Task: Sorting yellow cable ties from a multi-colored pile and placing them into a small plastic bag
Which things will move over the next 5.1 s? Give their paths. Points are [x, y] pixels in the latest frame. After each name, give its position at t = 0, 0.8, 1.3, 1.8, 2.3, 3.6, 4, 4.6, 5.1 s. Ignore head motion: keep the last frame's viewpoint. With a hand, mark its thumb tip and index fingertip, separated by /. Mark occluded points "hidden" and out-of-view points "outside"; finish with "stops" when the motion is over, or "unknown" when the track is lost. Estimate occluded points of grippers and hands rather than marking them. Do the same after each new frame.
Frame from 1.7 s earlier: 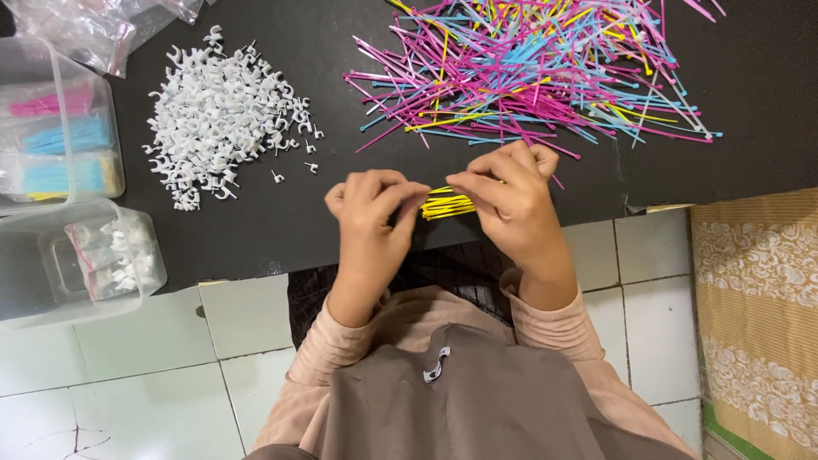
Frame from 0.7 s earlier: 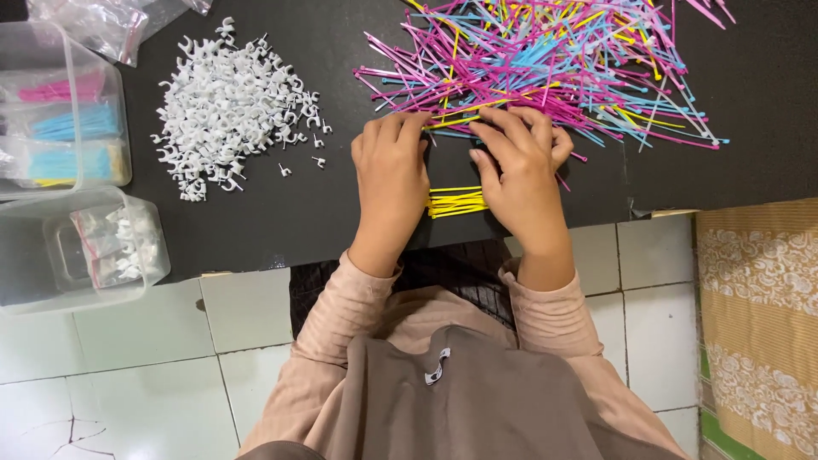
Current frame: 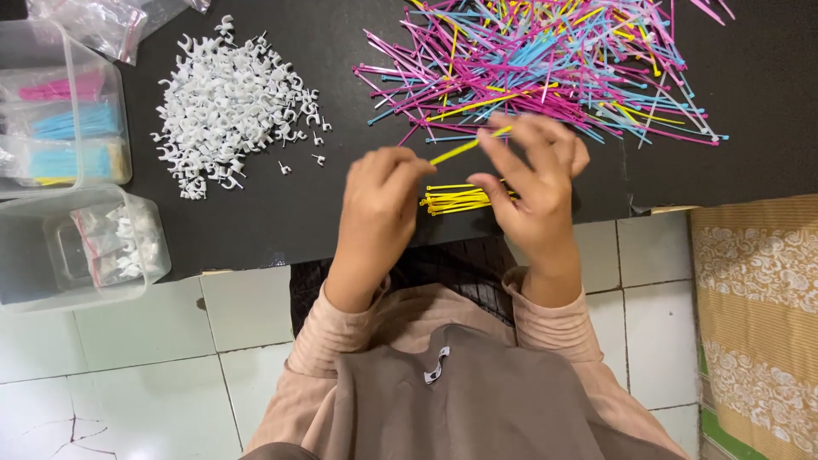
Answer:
bundle of yellow cable ties: [463, 198] [463, 198] [463, 198] [463, 198] [463, 198] [466, 210] [508, 203] stops
yellow cable tie: [469, 106] [469, 106] [469, 106] [464, 114] [461, 122] hidden hidden hidden hidden
yellow cable tie: hidden hidden hidden hidden hidden [519, 98] [519, 98] [523, 95] [588, 103]
left hand: [411, 175]/[431, 173] [432, 184]/[439, 180] [424, 129]/[436, 119] [424, 124]/[426, 126] [423, 127]/[430, 127] [444, 207]/[439, 199] [471, 166]/[465, 156] [506, 166]/[509, 146] [497, 160]/[502, 142]
right hand: [467, 171]/[476, 134] [488, 176]/[488, 166] [489, 137]/[469, 115] [482, 141]/[468, 122] [478, 118]/[469, 115] [475, 192]/[472, 193] [536, 140]/[535, 138] [543, 101]/[544, 98] [633, 119]/[640, 122]

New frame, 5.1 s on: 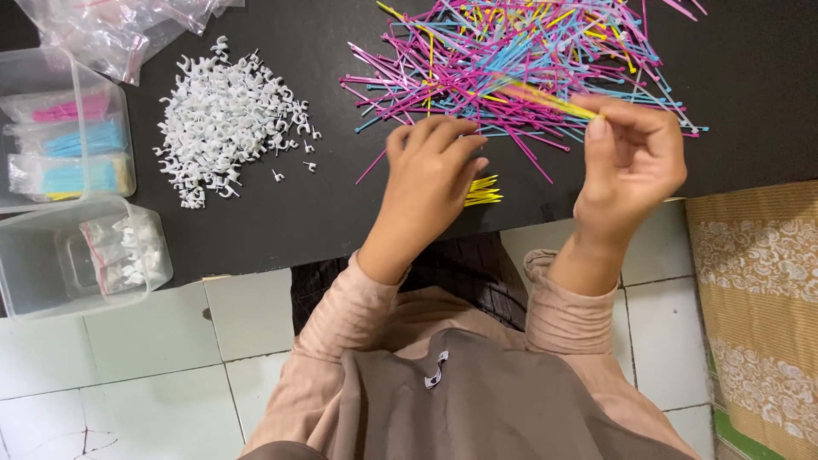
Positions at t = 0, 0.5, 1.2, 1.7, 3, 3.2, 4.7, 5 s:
bundle of yellow cable ties: [477, 192] [477, 192] [442, 198] [460, 196] stops
yellow cable tie: hidden [499, 100] [499, 100] [499, 100] [519, 87] [544, 88] hidden hidden
left hand: [480, 161]/[484, 144] [445, 200]/[439, 171] [425, 208]/[422, 201] [413, 166]/[400, 136] [458, 166]/[452, 122] [457, 165]/[450, 127] [438, 213]/[435, 188] [438, 212]/[434, 189]
right hand: [599, 114]/[606, 116] [464, 173]/[449, 177] [454, 200]/[456, 198] [492, 122]/[492, 120] [564, 77]/[567, 89] [594, 91]/[595, 96] [470, 202]/[481, 176] [510, 160]/[508, 153]

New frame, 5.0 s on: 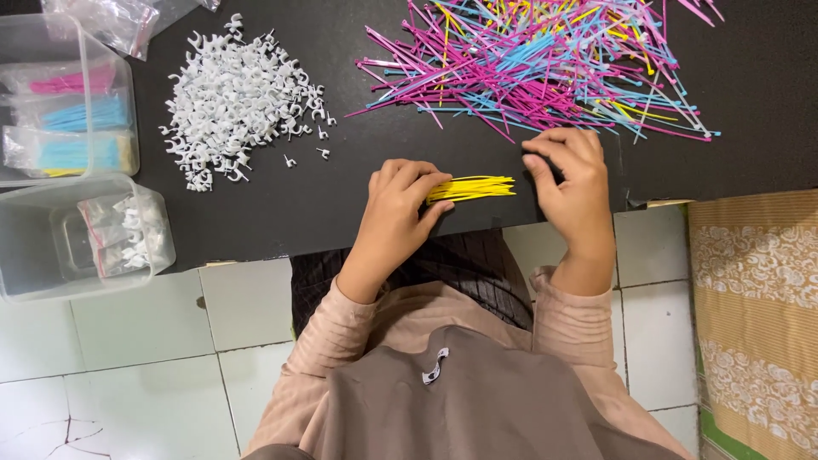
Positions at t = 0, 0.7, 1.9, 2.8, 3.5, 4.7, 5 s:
small clear plastic bag: hidden hidden outside [487, 169] [435, 202] [448, 209] [432, 232]
left hand: [450, 204]/[448, 180] [467, 83]/[454, 48] outside [458, 195]/[444, 200] [404, 235]/[413, 230] [403, 220]/[410, 220] [379, 250]/[384, 258]
right hand: [525, 155]/[524, 148] [503, 47]/[501, 42] outside [454, 239]/[460, 198] [420, 237]/[436, 232] [465, 226]/[475, 218] [474, 237]/[497, 224]

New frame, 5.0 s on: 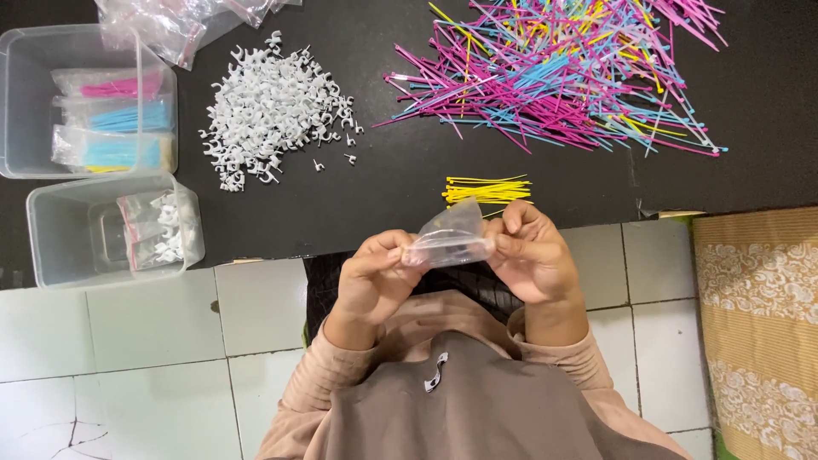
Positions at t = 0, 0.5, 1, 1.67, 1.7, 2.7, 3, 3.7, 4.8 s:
small clear plastic bag: [451, 236] [444, 180] [443, 163] [444, 173] [444, 172] [436, 194] [445, 201] [444, 222] [439, 226]
left hand: [401, 252]/[405, 260] [426, 213]/[412, 223] [414, 206]/[407, 207] [426, 221]/[417, 238] [425, 221]/[417, 239] [411, 184]/[405, 181] [425, 196]/[422, 193] [422, 205]/[423, 201] [391, 207]/[408, 198]
right hand: [492, 242]/[514, 231] [464, 208]/[484, 209] [478, 191]/[491, 206] [489, 196]/[498, 209] [489, 197]/[498, 209] [480, 211]/[478, 198] [486, 216]/[484, 208] [497, 290]/[447, 232] [499, 314]/[447, 225]

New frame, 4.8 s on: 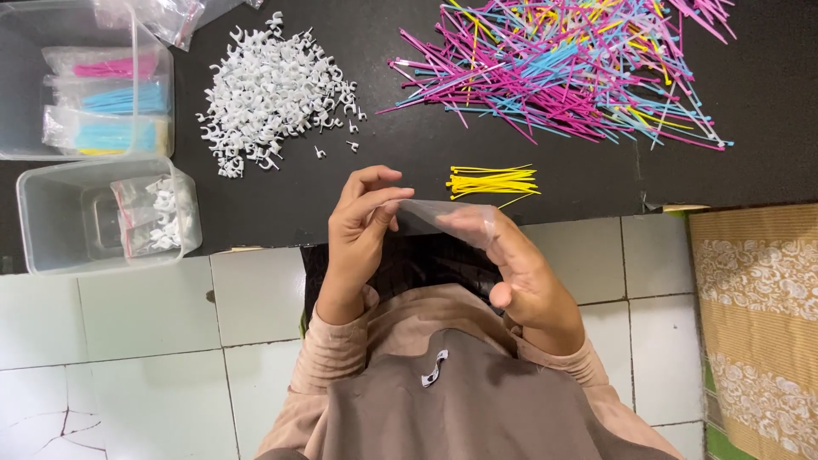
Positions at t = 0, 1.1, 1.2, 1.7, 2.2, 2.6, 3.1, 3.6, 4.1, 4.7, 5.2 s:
small clear plastic bag: [442, 220] [377, 190] [377, 192] [392, 192] [414, 190] [403, 180] [414, 186] [425, 199] [414, 196] [389, 180] [391, 179]
yellow cable tie: [507, 203] [481, 214] [479, 214] [491, 195] [444, 198] [438, 192] [441, 199] [438, 213] [436, 216] [420, 206] [420, 206]
left hand: [393, 199]/[411, 190] [328, 173]/[353, 171] [330, 177]/[353, 171] [340, 183]/[364, 178] [366, 184]/[390, 184] [354, 181]/[378, 185] [362, 185]/[390, 184] [374, 187]/[405, 186] [366, 186]/[397, 185] [336, 184]/[374, 176] [339, 182]/[373, 175]
right hand: [504, 309]/[451, 219] [486, 201]/[492, 206] [483, 201]/[487, 205] [524, 189]/[517, 191] [460, 191]/[454, 194] [480, 195]/[478, 182] [478, 208]/[475, 206] [478, 202]/[475, 214] [464, 220]/[465, 228] [521, 186]/[523, 183] [528, 181]/[526, 183]

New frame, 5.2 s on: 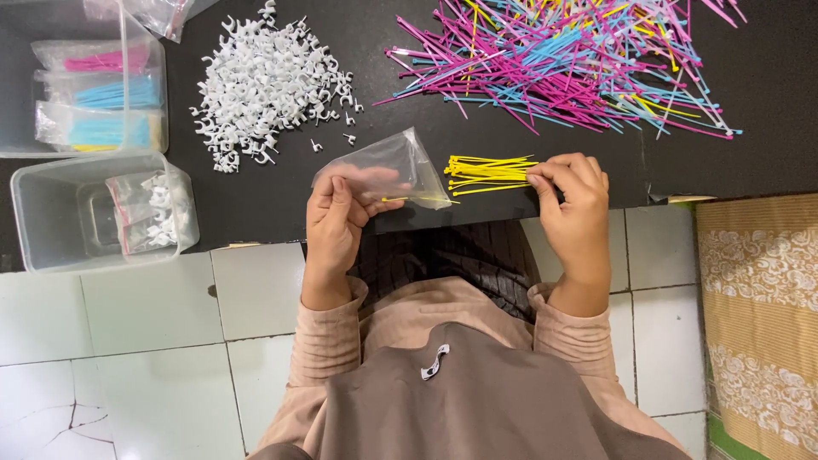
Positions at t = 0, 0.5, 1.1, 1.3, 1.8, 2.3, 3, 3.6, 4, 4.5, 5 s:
small clear plastic bag: [390, 172] [387, 174] [420, 168] [419, 172] [406, 195] [392, 192] [379, 188] [393, 181] [411, 174] [423, 176] [381, 159]
yellow cable tie: [421, 201] [419, 201] [440, 200] [440, 200] [438, 204] [437, 207] [420, 207] [438, 202] [442, 195] [443, 199] [408, 185]
yellow cable tie: [491, 189] [491, 189] [453, 192] [452, 195] [449, 202] [447, 208] [428, 207] [444, 203] [445, 194] [445, 197] [410, 185]
yellow cable tie: hidden hidden hidden hidden hidden [482, 186] [482, 186] [494, 179] [473, 196] [453, 200] [415, 183]
left hand: [337, 177]/[371, 168] [334, 177]/[369, 169] [363, 179]/[397, 170] [365, 176]/[400, 171] [359, 179]/[390, 178] [336, 181]/[363, 190] [325, 172]/[350, 181] [343, 177]/[364, 174] [359, 178]/[385, 177] [372, 179]/[404, 180] [327, 174]/[356, 170]
right hand: [531, 172]/[529, 174] [550, 164]/[545, 171] [493, 189]/[491, 192] [484, 187]/[474, 196] [454, 232]/[450, 222] [470, 225]/[469, 216] [525, 167]/[523, 172] [547, 171]/[537, 177] [522, 194]/[513, 198] [494, 189]/[476, 200] [525, 184]/[525, 170]

